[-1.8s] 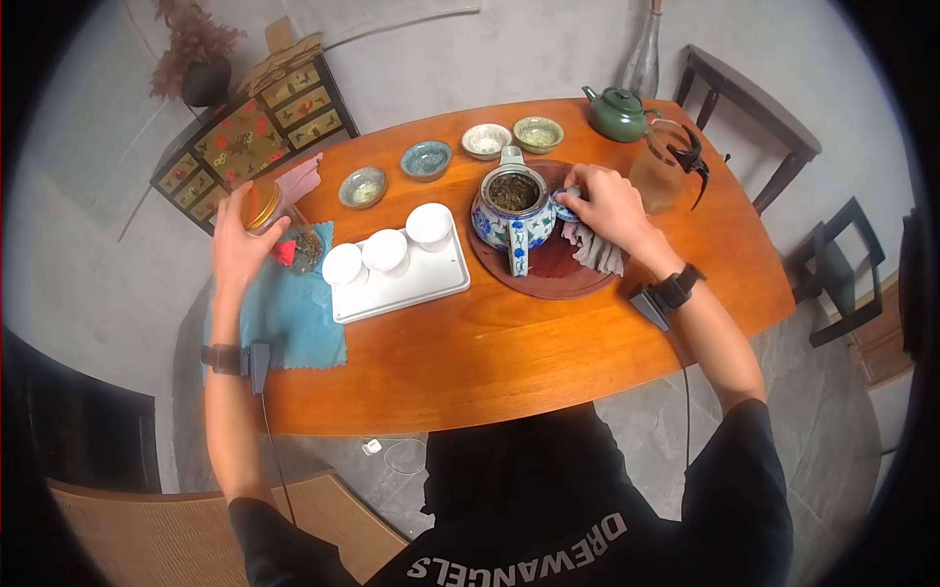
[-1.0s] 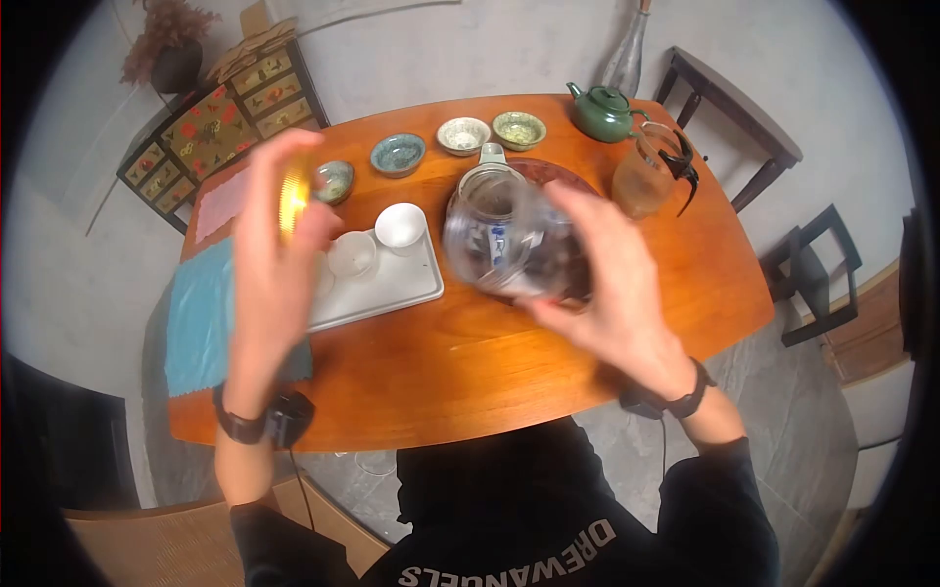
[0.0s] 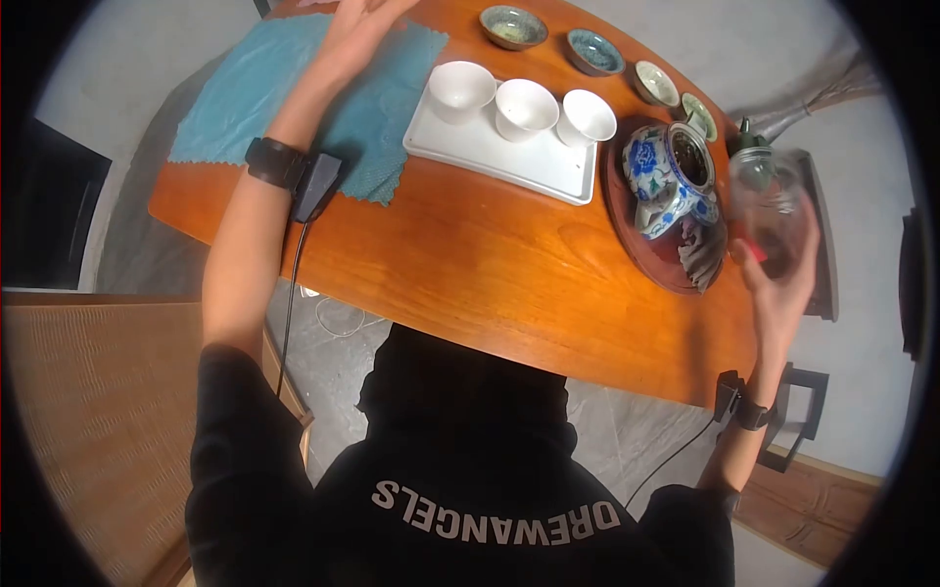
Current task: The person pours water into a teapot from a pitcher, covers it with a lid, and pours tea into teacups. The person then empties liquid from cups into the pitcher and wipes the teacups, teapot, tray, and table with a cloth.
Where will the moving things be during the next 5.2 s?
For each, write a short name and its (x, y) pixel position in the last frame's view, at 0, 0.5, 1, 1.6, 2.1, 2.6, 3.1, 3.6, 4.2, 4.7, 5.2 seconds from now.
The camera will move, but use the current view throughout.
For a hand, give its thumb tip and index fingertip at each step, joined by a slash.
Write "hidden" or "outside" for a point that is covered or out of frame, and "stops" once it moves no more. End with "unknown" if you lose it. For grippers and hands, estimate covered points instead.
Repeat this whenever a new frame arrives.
clear jar with red label: (767, 214) (759, 220) (670, 75) outside (309, 24) stops
glass pitcher with black handle: (747, 230) (747, 230) (747, 230) (747, 230) (750, 229) (777, 208) (751, 178) (745, 172) (758, 178) (771, 224) (760, 238)

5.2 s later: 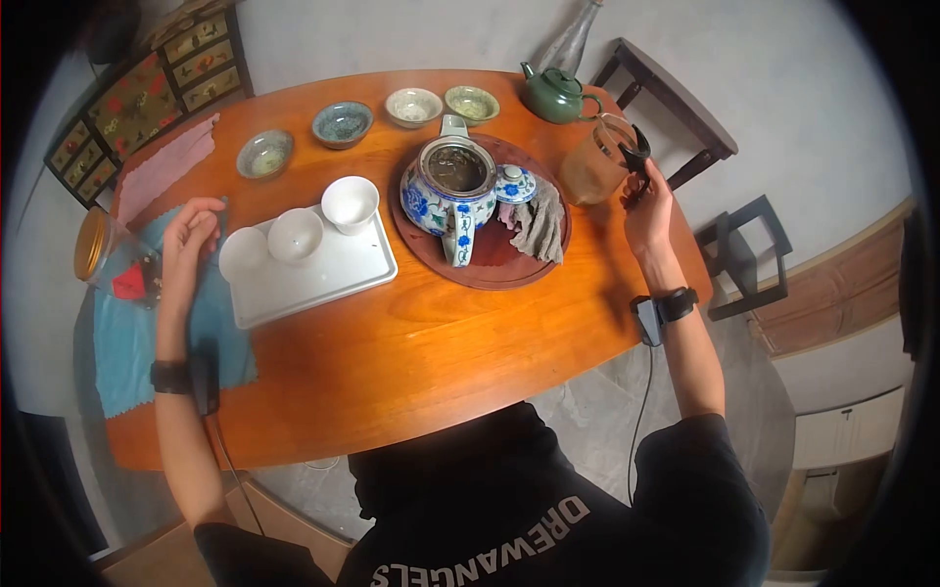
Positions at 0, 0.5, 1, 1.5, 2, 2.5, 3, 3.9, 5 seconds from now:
blue floral teapot lid: (513, 183) (514, 181) (455, 163) (465, 165) (448, 156) (411, 155) (404, 153) (327, 156) (264, 172)
blue floral teapot: (449, 189) (449, 189) (449, 189) (455, 191) (466, 190) (438, 181) (433, 178) (367, 163) (309, 171)
left hand: (211, 213)/(222, 208) (214, 215)/(224, 208) (216, 217)/(224, 210) (212, 216)/(219, 211) (402, 282)/(423, 198) (441, 332)/(415, 216) (436, 328)/(415, 219) (421, 327)/(373, 228) (395, 321)/(341, 253)
right hand: (649, 159)/(637, 165) (521, 180)/(519, 165) (472, 160)/(463, 141) (484, 234)/(489, 160) (509, 160)/(491, 140) (465, 128)/(439, 119) (451, 121)/(428, 117) (353, 114)/(327, 116) (266, 128)/(245, 134)

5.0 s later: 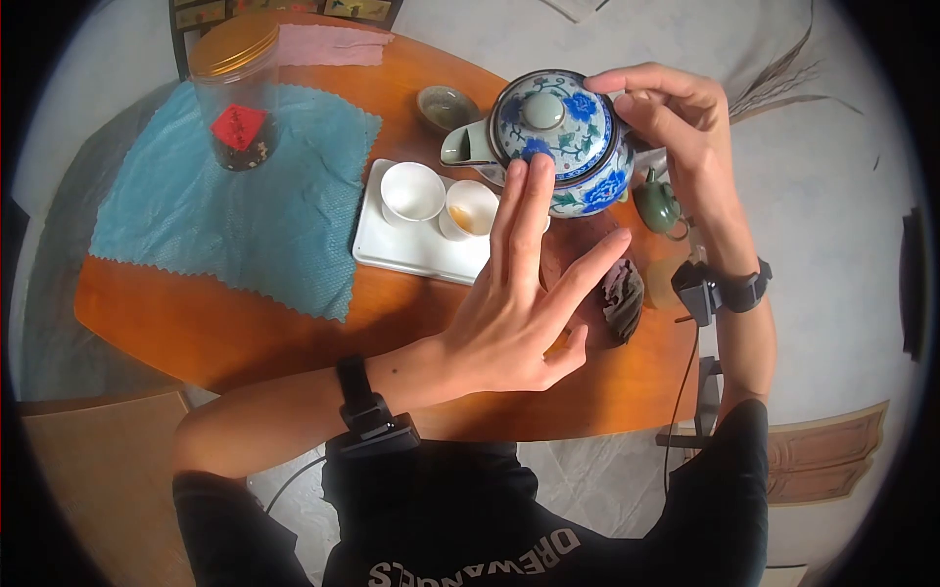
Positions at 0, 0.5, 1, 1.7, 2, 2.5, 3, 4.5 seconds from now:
blue floral teapot lid: (551, 123) (564, 123) (566, 35) (549, 60) (602, 75) (582, 97) (636, 118) (637, 147)
blue floral teapot: (564, 151) (573, 153) (573, 75) (555, 95) (611, 103) (600, 117) (649, 138) (656, 157)
left hand: (570, 316)/(629, 231) (578, 308)/(632, 222) (627, 180)/(628, 76) (603, 146)/(572, 66) (662, 151)/(620, 73) (633, 158)/(584, 90) (675, 176)/(636, 112) (685, 191)/(629, 143)
right hand: (621, 103)/(590, 88) (631, 111)/(601, 91) (626, 32)/(599, 27) (596, 63)/(579, 58) (639, 71)/(623, 70) (605, 86)/(594, 87) (655, 101)/(646, 103) (642, 127)/(641, 126)

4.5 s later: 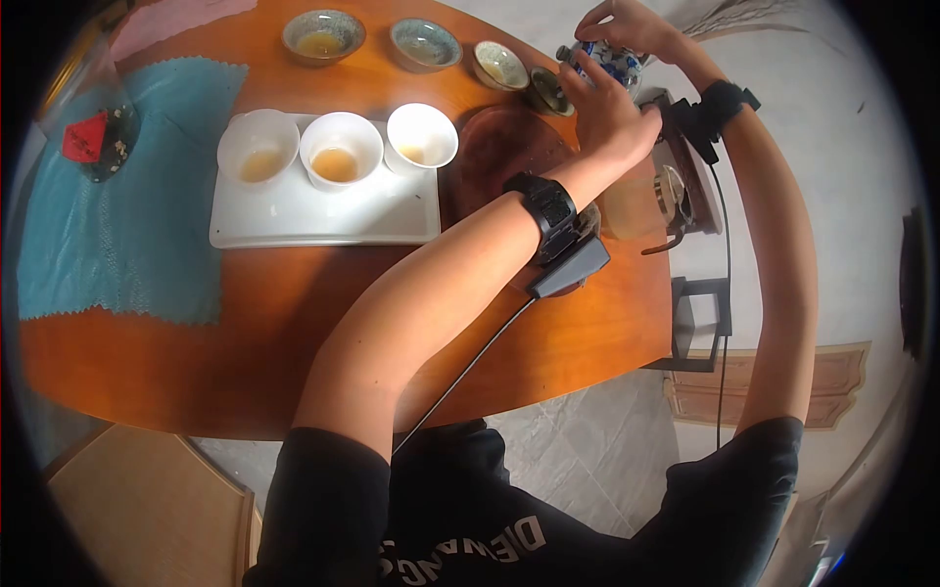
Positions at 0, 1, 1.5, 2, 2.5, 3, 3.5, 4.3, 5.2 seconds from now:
blue floral teapot lid: (580, 57) (577, 60) (581, 65) (580, 101) (577, 150) (577, 166) stops
blue floral teapot: (605, 69) (602, 72) (608, 79) (597, 123) (566, 178) (573, 195) stops
white teacup: (258, 148) (258, 148) (258, 148) (258, 148) (258, 148) (278, 126) (342, 135) (254, 158) (247, 168)
white teacup: (420, 139) (420, 139) (420, 139) (420, 139) (420, 139) (420, 139) (413, 136) (362, 105) (393, 148)
left hand: (644, 112)/(569, 52) (626, 97)/(572, 62) (625, 106)/(585, 67) (676, 161)/(666, 131) (279, 169)/(266, 54) (294, 175)/(280, 85) (302, 170)/(389, 110) (275, 202)/(254, 120) (284, 174)/(271, 113)
right hand: (586, 34)/(585, 33) (578, 41)/(579, 36) (595, 47)/(595, 44) (664, 165)/(657, 156) (607, 182)/(607, 177) (610, 239)/(637, 205) (419, 167)/(448, 100) (376, 134)/(345, 112) (382, 198)/(406, 117)

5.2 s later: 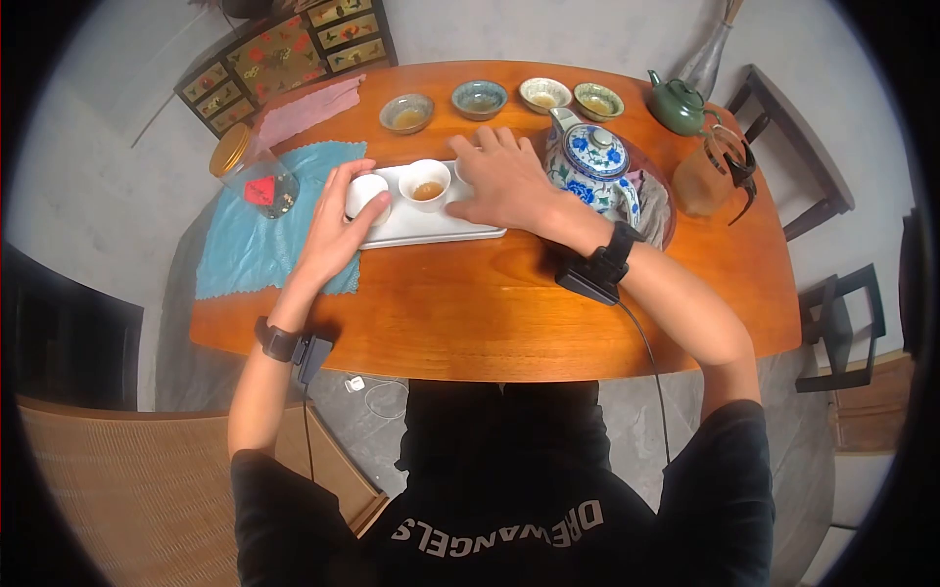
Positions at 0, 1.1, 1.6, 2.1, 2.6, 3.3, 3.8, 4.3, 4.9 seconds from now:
white teacup: (426, 185) (760, 129) (750, 128) (454, 130) (414, 186) stops
gray-green tea bowl: (407, 114) (407, 114) (407, 114) (407, 114) (407, 114) (405, 114) (443, 81) (478, 83) (456, 76)
green patterned tea bowl: (598, 101) (598, 101) (598, 101) (598, 101) (598, 101) (589, 99) (579, 77) (548, 65) (588, 92)
left hand: (383, 196)/(373, 166) (325, 129)/(340, 120) (325, 131)/(340, 122) (342, 132)/(351, 122) (391, 141)/(371, 97) (414, 134)/(402, 87) (445, 105)/(445, 50) (465, 102)/(487, 57) (464, 92)/(511, 81)
right hand: (454, 205)/(460, 151) (756, 147)/(761, 105) (762, 139)/(742, 107) (457, 165)/(456, 99) (428, 206)/(426, 157) (581, 122)/(601, 85) (576, 100)/(590, 60) (568, 75)/(540, 54) (584, 116)/(599, 87)

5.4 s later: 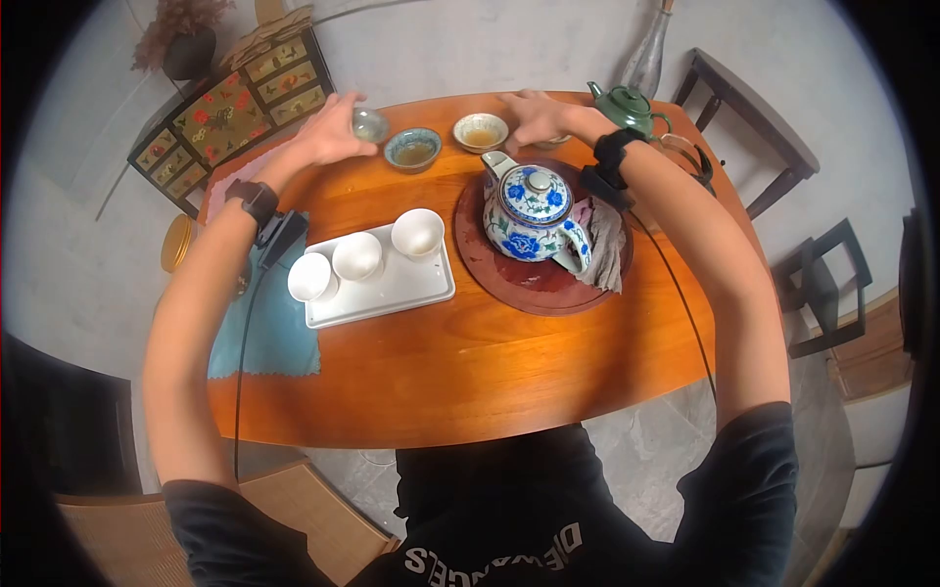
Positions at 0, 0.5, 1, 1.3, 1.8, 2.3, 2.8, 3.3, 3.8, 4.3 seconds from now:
gray-green tea bowl: (367, 126) (351, 167) (349, 179) (349, 179) (349, 179) (349, 179) (349, 179) (349, 179) (349, 179) hidden
blue tea bowl: (413, 148) (413, 148) (414, 149) (420, 146) (438, 110) (651, 104) (605, 83) (562, 67) (420, 144) (419, 148)
cream tea bowl: (480, 132) (493, 107) (702, 104) (711, 131) (709, 136) (761, 247) (774, 280) (735, 181) (482, 126) (489, 134)
left hand: (370, 150)/(362, 95) (359, 194)/(347, 147) (410, 174)/(400, 107) (426, 176)/(422, 123) (441, 137)/(440, 91) (652, 135)/(649, 83) (705, 141)/(732, 145) (547, 94)/(558, 40) (420, 172)/(419, 127) (421, 149)/(414, 89)
right hand: (509, 154)/(503, 98) (498, 135)/(496, 84) (701, 130)/(694, 68) (719, 153)/(705, 88) (718, 151)/(704, 97) (745, 266)/(766, 205) (751, 306)/(787, 236) (706, 210)/(734, 124) (497, 150)/(467, 98) (520, 135)/(509, 97)

